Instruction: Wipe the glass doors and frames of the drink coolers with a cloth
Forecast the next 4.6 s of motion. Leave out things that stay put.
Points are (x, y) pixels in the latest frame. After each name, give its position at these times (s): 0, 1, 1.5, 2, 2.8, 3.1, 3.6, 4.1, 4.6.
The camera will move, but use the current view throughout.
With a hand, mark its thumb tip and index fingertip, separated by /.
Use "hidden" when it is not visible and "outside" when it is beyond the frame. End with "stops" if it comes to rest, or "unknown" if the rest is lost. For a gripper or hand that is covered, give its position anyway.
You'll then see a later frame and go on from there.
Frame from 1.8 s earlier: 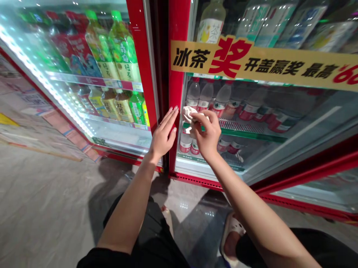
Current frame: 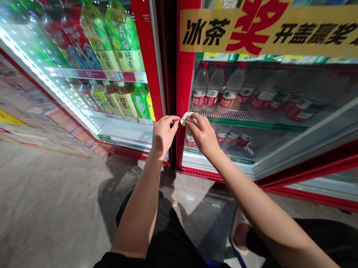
crumpled white cloth: (187, 118) (190, 126) (199, 123) (204, 121) (205, 128) (198, 125) (200, 124) (206, 126) (207, 127)
left hand: (177, 121)/(182, 120) (180, 123)/(184, 121) (182, 124)/(187, 123) (185, 125)/(189, 125) (188, 126)/(193, 125) (189, 127)/(194, 126) (189, 126)/(194, 125) (191, 127)/(196, 125) (193, 127)/(197, 126)
right hand: (190, 126)/(182, 121) (194, 133)/(185, 127) (201, 131)/(192, 124) (205, 129)/(198, 122) (206, 135)/(199, 130) (201, 133)/(194, 128) (204, 132)/(197, 127) (206, 132)/(199, 128) (209, 134)/(201, 130)

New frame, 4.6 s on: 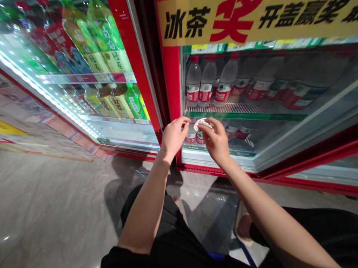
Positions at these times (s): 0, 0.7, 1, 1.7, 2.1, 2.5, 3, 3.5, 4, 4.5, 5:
crumpled white cloth: (201, 123) (214, 121) (208, 124) (213, 118) (215, 121) (210, 123) (213, 121) stops
left hand: (187, 124)/(191, 123) (191, 126)/(196, 124) (192, 125)/(196, 123) (192, 125)/(196, 122) (192, 125)/(197, 123) (193, 125)/(197, 123) stops
right hand: (203, 131)/(195, 127) (213, 128)/(207, 123) (209, 130)/(202, 126) (214, 126)/(207, 121) (215, 129)/(209, 124) (211, 130)/(204, 127) (214, 128)/(206, 124) stops

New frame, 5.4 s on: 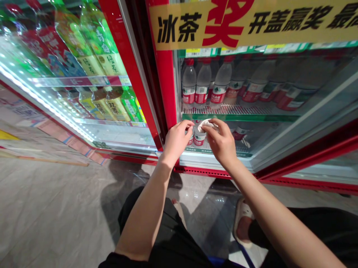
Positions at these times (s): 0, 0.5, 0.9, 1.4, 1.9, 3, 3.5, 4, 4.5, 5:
crumpled white cloth: (205, 124) (202, 125) (203, 120) (208, 119) (216, 120) (214, 123) stops
right hand: (207, 132)/(200, 128) (204, 133)/(196, 130) (205, 128)/(197, 123) (209, 128)/(201, 122) (216, 128)/(209, 124) stops

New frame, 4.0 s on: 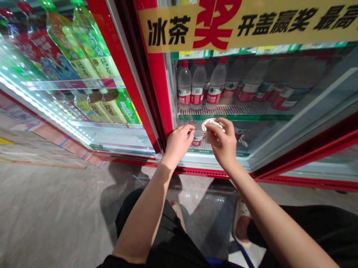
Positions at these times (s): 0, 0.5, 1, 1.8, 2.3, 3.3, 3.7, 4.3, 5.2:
crumpled white cloth: (210, 124) (211, 123) (209, 124) (213, 121) (215, 122) (218, 123) (216, 123) stops
left hand: (192, 131)/(196, 131) (192, 131)/(197, 131) (192, 131)/(196, 131) (192, 132)/(197, 131) (194, 132)/(199, 131) (199, 131)/(203, 130) stops
right hand: (211, 131)/(204, 126) (213, 131)/(204, 126) (211, 132)/(204, 127) (214, 130)/(207, 125) (216, 130)/(210, 126) (218, 131)/(212, 126) (216, 132)/(209, 127) stops

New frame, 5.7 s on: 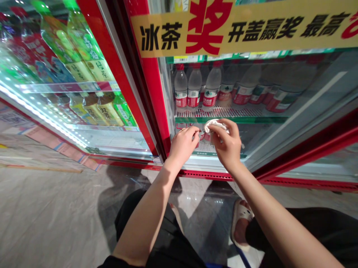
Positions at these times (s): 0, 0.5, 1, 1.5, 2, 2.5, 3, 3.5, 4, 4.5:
crumpled white cloth: (213, 124) (214, 125) (214, 127) (217, 127) (217, 127) (226, 127) (240, 128) (242, 129) (272, 125) (267, 131)
left hand: (197, 134)/(201, 133) (197, 133)/(201, 132) (197, 133)/(202, 133) (198, 133)/(203, 132) (203, 134)/(208, 133) (206, 132)/(210, 131) (215, 138)/(218, 137) (222, 140)/(229, 136) (240, 143)/(246, 133) (244, 145)/(249, 135)
right hand: (214, 132)/(207, 128) (215, 133)/(208, 129) (215, 135)/(208, 131) (219, 135)/(211, 130) (220, 135)/(212, 132) (228, 134)/(220, 130) (243, 137)/(232, 129) (247, 139)/(235, 132) (269, 139)/(260, 126) (270, 143)/(258, 130)

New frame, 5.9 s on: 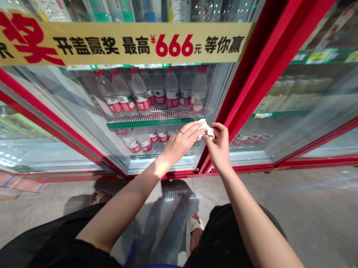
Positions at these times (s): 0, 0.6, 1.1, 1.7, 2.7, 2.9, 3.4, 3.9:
crumpled white cloth: (205, 130) (208, 128) (203, 127) (203, 136) (188, 136) (198, 129) (187, 133) (183, 131)
left hand: (195, 138)/(206, 128) (205, 133)/(220, 129) (208, 135)/(220, 131) (201, 138)/(215, 133) (194, 141)/(204, 137) (200, 138)/(208, 134) (191, 141)/(199, 136) (187, 138)/(196, 133)
right hand: (204, 135)/(211, 125) (228, 139)/(226, 127) (223, 139)/(223, 125) (221, 142)/(223, 125) (210, 148)/(217, 126) (208, 147)/(210, 128) (203, 146)/(205, 126) (197, 147)/(196, 128)

